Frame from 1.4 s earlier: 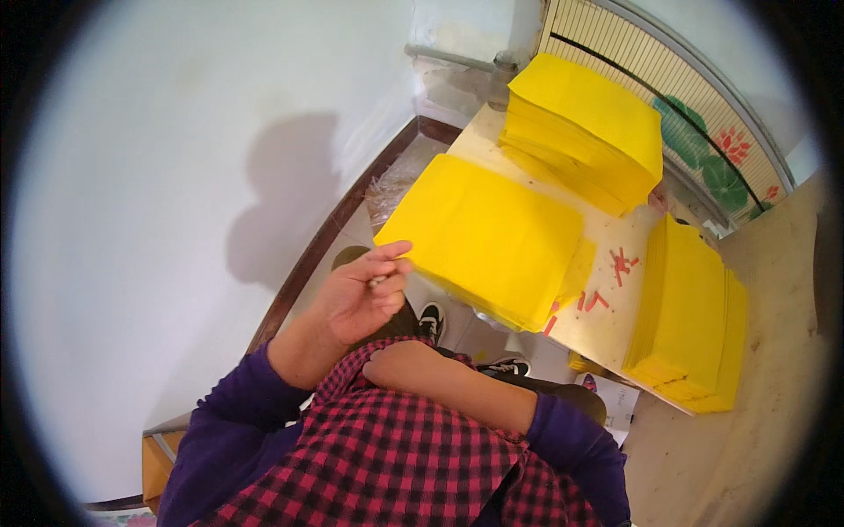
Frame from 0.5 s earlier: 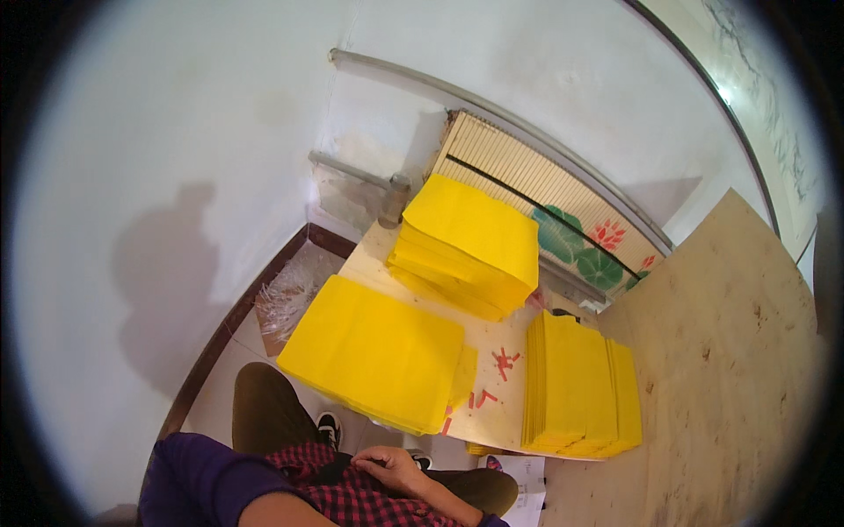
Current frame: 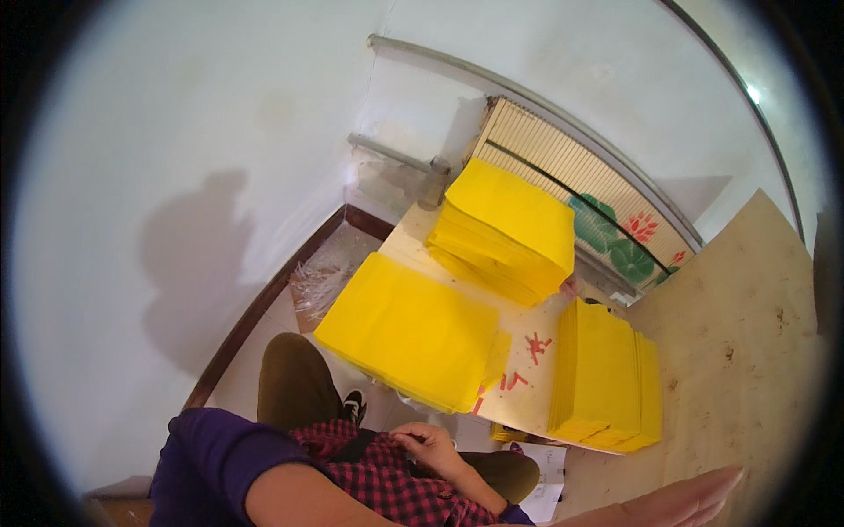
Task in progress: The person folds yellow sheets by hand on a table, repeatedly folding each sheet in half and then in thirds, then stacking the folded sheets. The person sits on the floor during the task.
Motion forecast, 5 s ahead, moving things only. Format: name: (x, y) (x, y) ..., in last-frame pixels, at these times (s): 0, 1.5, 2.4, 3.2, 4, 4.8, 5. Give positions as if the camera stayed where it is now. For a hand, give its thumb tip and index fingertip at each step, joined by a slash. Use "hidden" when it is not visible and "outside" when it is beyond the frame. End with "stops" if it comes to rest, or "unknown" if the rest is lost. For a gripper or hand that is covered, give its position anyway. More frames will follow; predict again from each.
left hand: (398, 503)/(693, 487) (344, 287)/(341, 293) (341, 309)/(345, 304) (370, 284)/(378, 279) (365, 294)/(372, 290) (359, 298)/(367, 294) (354, 308)/(362, 303)
right hand: (395, 437)/(392, 435) (490, 413)/(491, 410) (454, 364)/(456, 354) (479, 345)/(483, 335) (477, 347)/(482, 337) (478, 347)/(484, 335) (471, 358)/(475, 347)

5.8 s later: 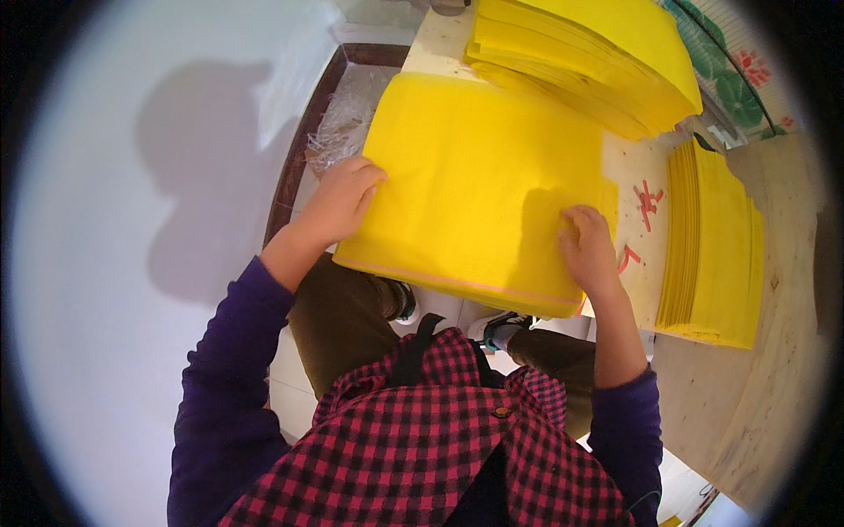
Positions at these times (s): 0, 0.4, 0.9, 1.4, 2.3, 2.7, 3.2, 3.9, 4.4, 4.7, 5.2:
left hand: (372, 186)/(382, 178) (379, 187)/(389, 177) (362, 189)/(374, 181) (349, 232)/(360, 210) (344, 229)/(348, 221) (341, 230)/(345, 221) (337, 227)/(341, 219) (391, 243)/(405, 224) (537, 297)/(555, 261) (531, 298)/(549, 259) (537, 312)/(548, 272)
right hand: (564, 235)/(568, 216) (563, 228)/(567, 212) (567, 236)/(569, 218) (576, 267)/(579, 246) (592, 283)/(596, 268) (583, 275)/(587, 260) (581, 274)/(585, 267) (603, 297)/(626, 277) (573, 319)/(571, 321) (598, 297)/(593, 297) (733, 147)/(732, 148)

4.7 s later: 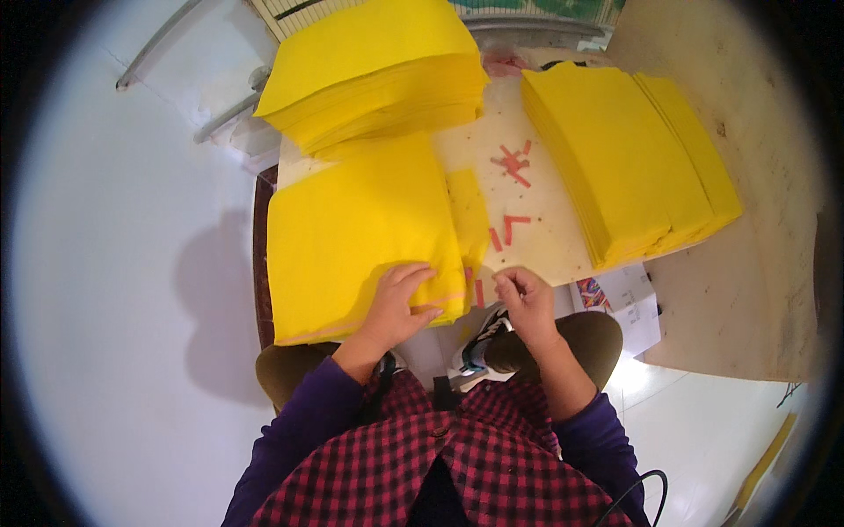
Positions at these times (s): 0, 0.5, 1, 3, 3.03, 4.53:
dark gray knitted cloth: (561, 65) (561, 65) (563, 78) (596, 211) (595, 227) (535, 237)
left hand: (436, 311)/(431, 272) (442, 321)/(436, 283) (428, 327)/(439, 303) (442, 306)/(435, 277) (442, 304)/(435, 275) (435, 301)/(430, 265)
right hand: (497, 279)/(497, 281) (571, 43)/(574, 45) (568, 83)/(575, 76) (609, 126)/(590, 136) (613, 140)/(590, 152) (469, 278)/(461, 264)

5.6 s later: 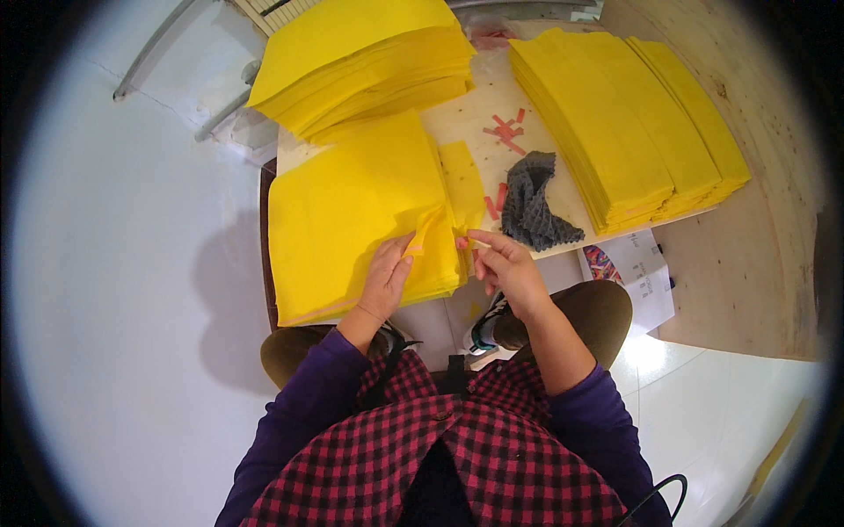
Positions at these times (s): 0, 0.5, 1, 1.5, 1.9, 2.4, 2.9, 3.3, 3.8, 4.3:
left hand: (410, 258)/(412, 234) (413, 260)/(413, 235) (416, 262)/(415, 236) (420, 266)/(417, 235) (432, 280)/(422, 235) (413, 260)/(415, 236) (421, 261)/(422, 236) (420, 266)/(418, 236) (298, 308)/(294, 288) (289, 287)/(291, 278)
right hand: (478, 250)/(467, 234) (464, 276)/(459, 253) (464, 269)/(461, 260) (455, 275)/(455, 250) (452, 277)/(455, 251) (468, 270)/(463, 257) (441, 236)/(427, 219) (453, 236)/(443, 226) (454, 222)/(454, 215) (459, 212)/(458, 202)

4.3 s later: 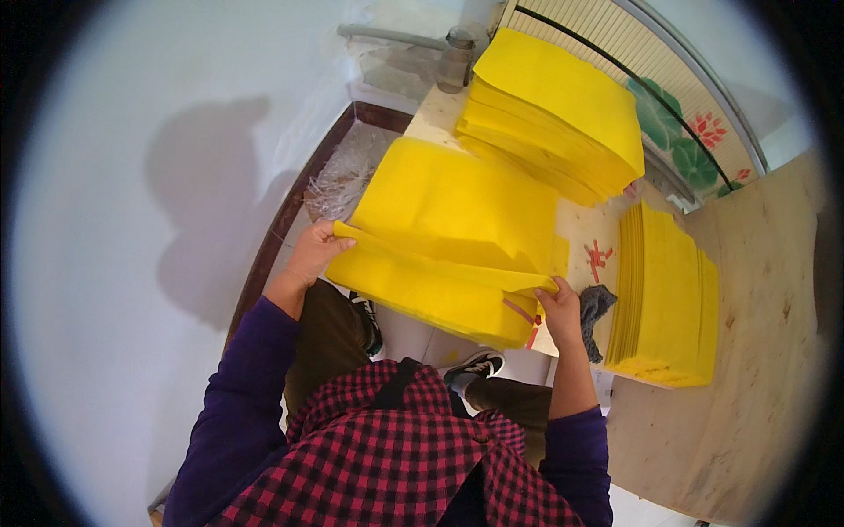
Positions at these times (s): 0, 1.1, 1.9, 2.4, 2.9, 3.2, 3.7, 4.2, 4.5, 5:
left hand: (352, 242)/(358, 234) (359, 223)/(358, 195) (361, 218)/(360, 194) (363, 219)/(361, 192) (365, 221)/(360, 190) stops
right hand: (537, 290)/(538, 282) (538, 285)/(540, 275) (544, 276)/(552, 267) (566, 278)/(567, 269) (574, 273)/(562, 268) (574, 272)/(560, 268) (569, 262)/(550, 262) (543, 288)/(556, 276) (524, 282)/(534, 262) (521, 286)/(532, 271)

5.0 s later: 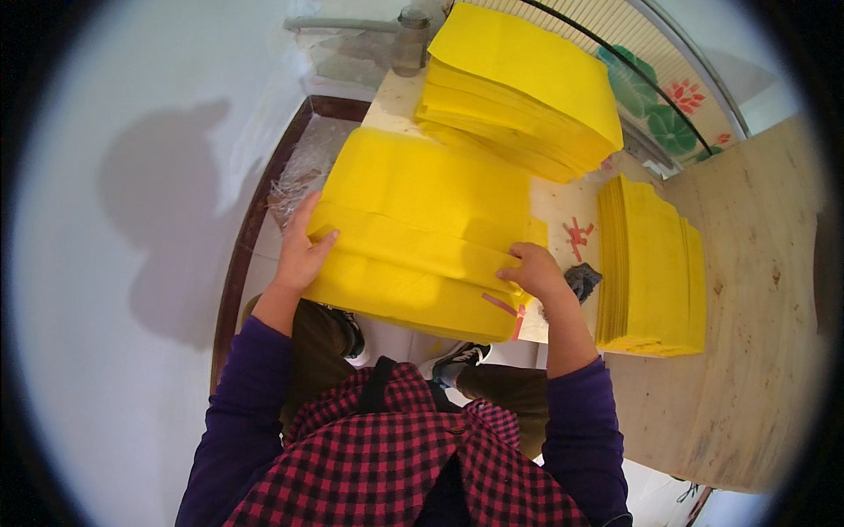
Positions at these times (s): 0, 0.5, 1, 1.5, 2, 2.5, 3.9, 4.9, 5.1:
right hand: (500, 274)/(510, 257) (508, 266)/(515, 259) (509, 282)/(517, 273) (507, 282)/(513, 274) (508, 261)/(511, 253) (510, 249)/(517, 237) (508, 249)/(523, 238) (438, 242)/(478, 217) (451, 243)/(491, 220)

